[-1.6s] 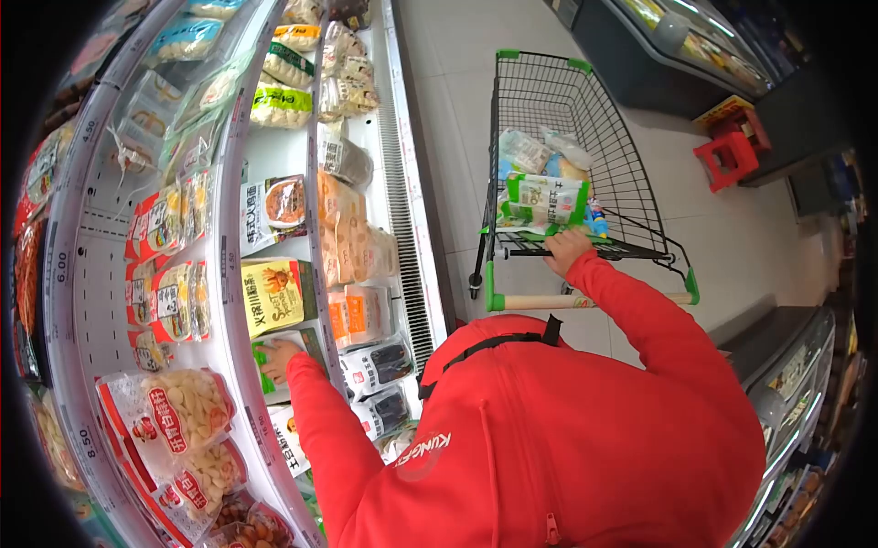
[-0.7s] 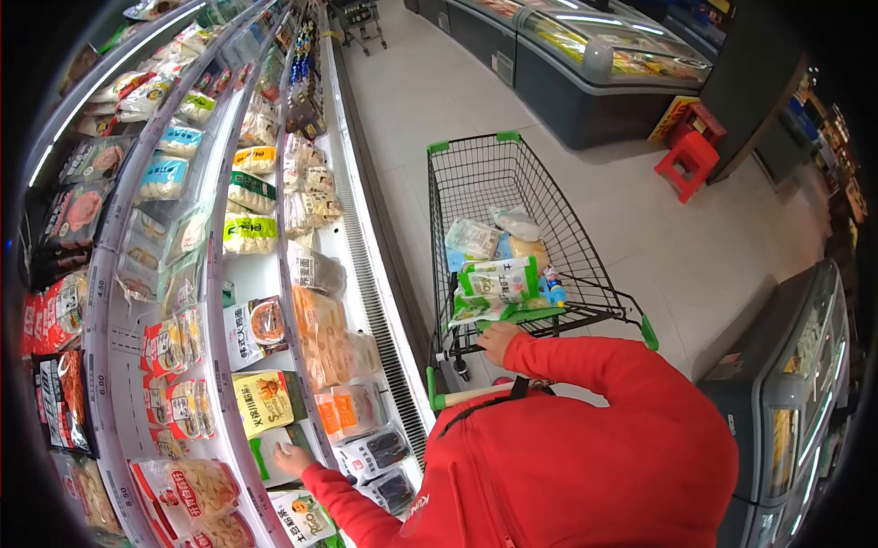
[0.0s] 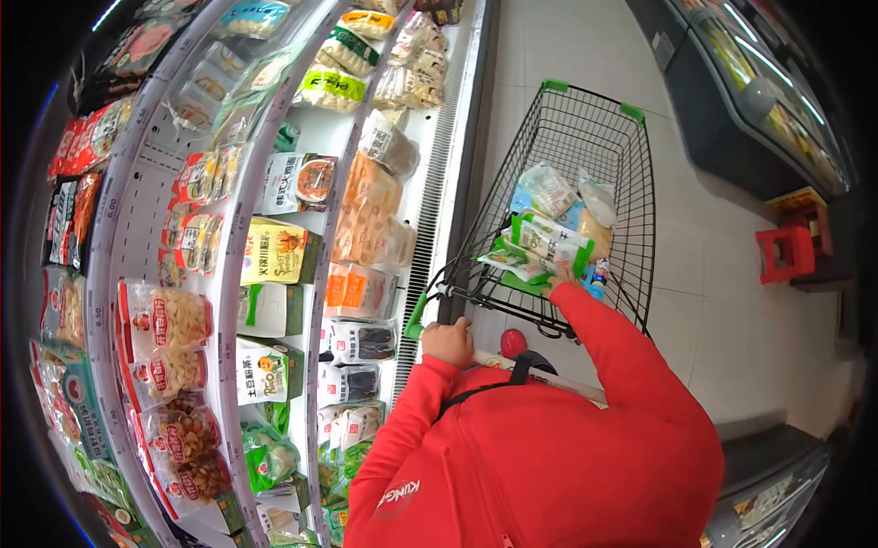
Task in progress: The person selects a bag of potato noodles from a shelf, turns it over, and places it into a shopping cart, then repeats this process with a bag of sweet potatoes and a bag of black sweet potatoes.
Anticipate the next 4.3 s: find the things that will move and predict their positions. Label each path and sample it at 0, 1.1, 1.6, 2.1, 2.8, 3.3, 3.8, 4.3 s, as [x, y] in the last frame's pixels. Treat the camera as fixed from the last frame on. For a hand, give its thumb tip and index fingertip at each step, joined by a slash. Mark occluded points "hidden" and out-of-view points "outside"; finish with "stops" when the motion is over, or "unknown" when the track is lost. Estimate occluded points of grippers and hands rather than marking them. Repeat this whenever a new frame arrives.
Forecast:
black wire shopping cart with green trim: [565, 226] [440, 278] [440, 278] [440, 278] [440, 278] [440, 278] [495, 286] [495, 289]
green and white potato noodle bag: [551, 244] [504, 288] [463, 292] [482, 314] [440, 312] [272, 324] [267, 309] [264, 297]
left hand: [467, 332]/[465, 328] [419, 359]/[378, 328] [406, 362]/[354, 346] [370, 362]/[345, 342] [367, 363]/[350, 337] [269, 346]/[257, 333] [253, 313]/[252, 311] [254, 318]/[247, 319]
right hand: [546, 286]/[552, 276] [517, 316]/[500, 309] [419, 325]/[404, 307] [469, 310]/[437, 307] [429, 323]/[413, 318] [416, 360]/[407, 347] [463, 366]/[462, 354] [460, 367]/[460, 356]

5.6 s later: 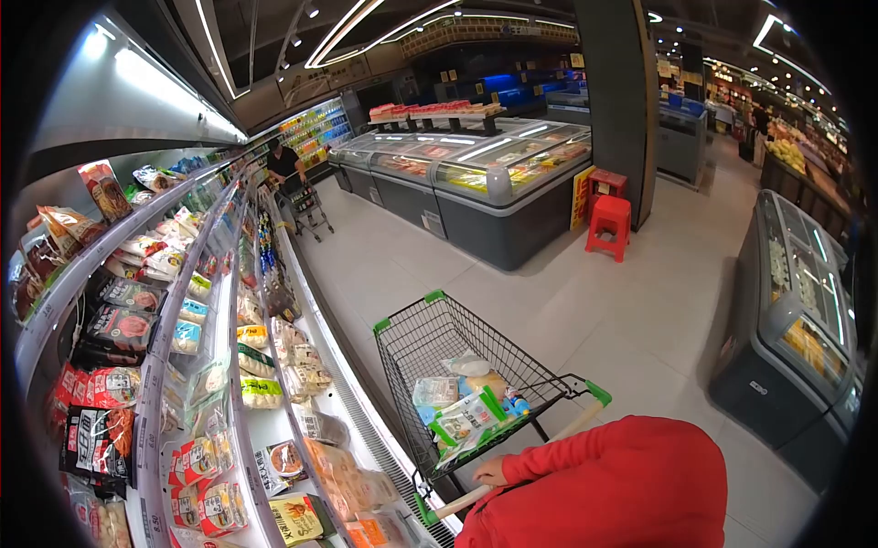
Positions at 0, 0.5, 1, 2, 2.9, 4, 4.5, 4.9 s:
black wire shopping cart with green trim: [466, 390] [448, 397] [448, 405] [461, 393] [446, 392] [446, 392] [446, 392] [432, 383]
left hand: [328, 503]/[306, 509] [343, 540]/[316, 542] outside outside outside outside [468, 476]/[468, 472] [445, 473]/[442, 472]
right hand: [480, 482]/[474, 480] [479, 482]/[477, 481] [478, 479]/[475, 481] [482, 469]/[477, 471] outside [469, 465]/[458, 459] [469, 414]/[466, 413] [493, 409]/[493, 402]

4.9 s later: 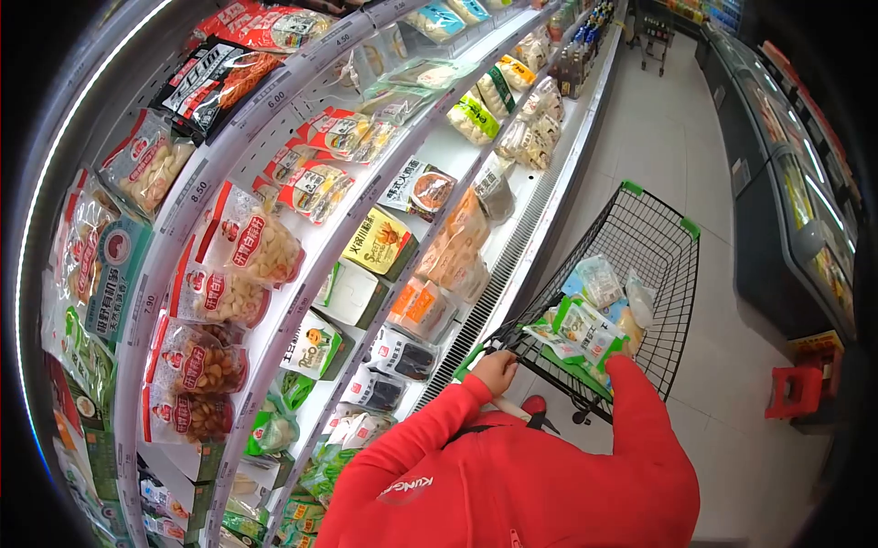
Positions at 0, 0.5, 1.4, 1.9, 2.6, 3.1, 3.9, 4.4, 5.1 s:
black wire shopping cart with green trim: [610, 301] [615, 300] [616, 317] [603, 318] [596, 323] [594, 326] [589, 328] [598, 325] [606, 325]
green and white potato noodle bag: [587, 329] [593, 321] [592, 328] [590, 327] [534, 355] [395, 348] [411, 338] [335, 290] [346, 282]
left hand: [515, 367]/[515, 360] [523, 373]/[518, 367] [520, 372]/[515, 370] [511, 372]/[508, 369] [500, 365]/[504, 353] [403, 352]/[428, 355] [404, 347]/[416, 344] [313, 288]/[309, 289] [329, 286]/[318, 285]
right hand: [605, 357]/[612, 352] [590, 346]/[594, 345] [584, 361]/[585, 360] [592, 348]/[587, 350] [566, 339]/[550, 339] [485, 398]/[490, 372] [483, 404]/[486, 392] [482, 406]/[489, 391] [482, 406]/[493, 388]

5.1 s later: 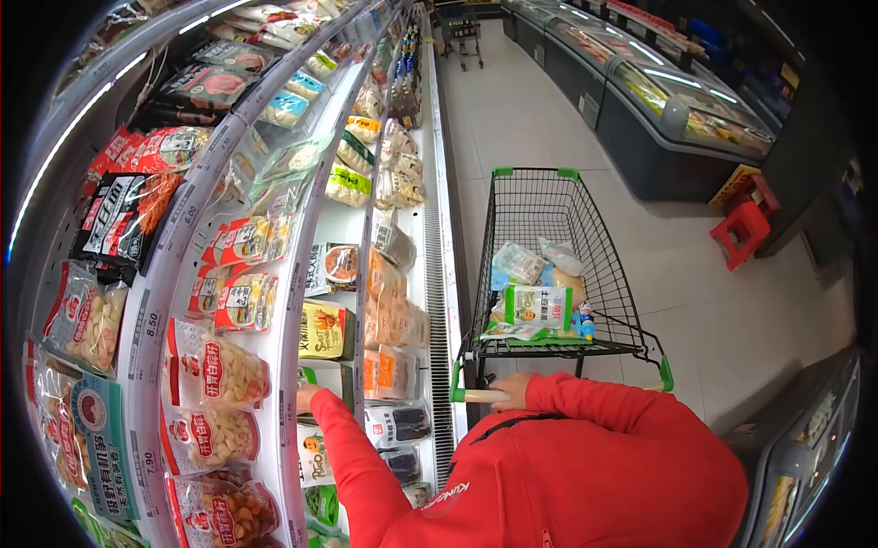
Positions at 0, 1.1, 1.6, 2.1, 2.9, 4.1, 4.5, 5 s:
black wire shopping cart with green trim: [549, 281] [568, 284] [576, 288] [577, 287] [580, 285] [578, 276] [578, 277] [573, 272]

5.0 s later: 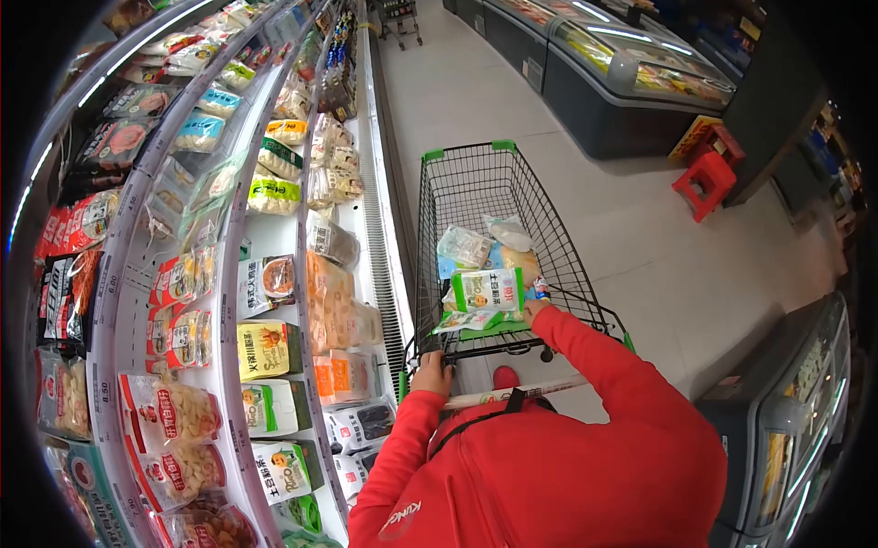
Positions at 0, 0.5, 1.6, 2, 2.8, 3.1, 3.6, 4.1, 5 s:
black wire shopping cart with green trim: [497, 263] [485, 239] [477, 246] [471, 263] [418, 338] [418, 338] [451, 310] [459, 286] [466, 281]
green and white potato noodle bag: [488, 290] [488, 289] [468, 301] [473, 294] [401, 413] [366, 421] [291, 421] [272, 402] [273, 400]
left hand: [449, 368]/[442, 353] [452, 371]/[447, 358] [448, 368]/[438, 359] [447, 367]/[438, 361] [403, 438]/[395, 406] [386, 430]/[380, 418] [288, 441]/[286, 432] [261, 424]/[260, 426] [276, 404]/[261, 387]
right hand: [520, 314]/[521, 311] [511, 311]/[514, 297] [490, 289]/[493, 288] [478, 274]/[479, 273] [396, 388]/[388, 392] [343, 399]/[330, 405] [440, 382]/[442, 380] [471, 382]/[477, 381] [469, 384]/[475, 383]

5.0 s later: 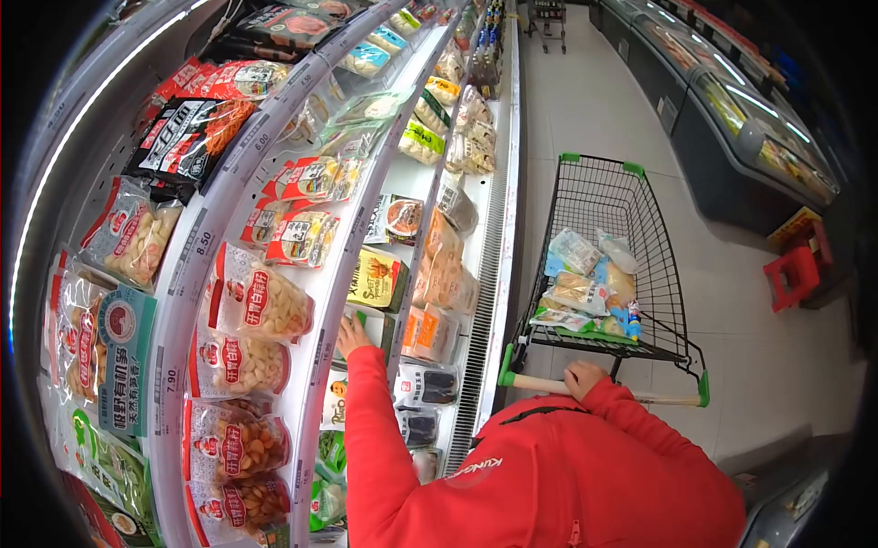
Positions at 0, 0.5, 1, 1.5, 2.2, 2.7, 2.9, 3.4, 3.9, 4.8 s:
black wire shopping cart with green trim: [604, 277] [623, 280] [619, 271] [618, 267] [614, 269] [618, 272] [617, 269] [620, 268] [619, 268] [613, 244]
left hand: [360, 333]/[351, 312] [360, 331]/[348, 314] [518, 327]/[511, 311] [554, 351]/[550, 336] [554, 348]/[548, 339] [553, 344]/[548, 336] [553, 345]/[548, 336] [552, 344]/[547, 338] [548, 340]/[548, 336] [535, 325]/[537, 321]
right hand: [568, 373]/[571, 375] [568, 375]/[571, 376] [561, 377]/[564, 379] [561, 379]/[565, 382] [563, 377]/[568, 380] [563, 376]/[569, 380] [563, 377]/[567, 380] [563, 377]/[567, 379] [583, 350]/[585, 353] [565, 329]/[569, 325]

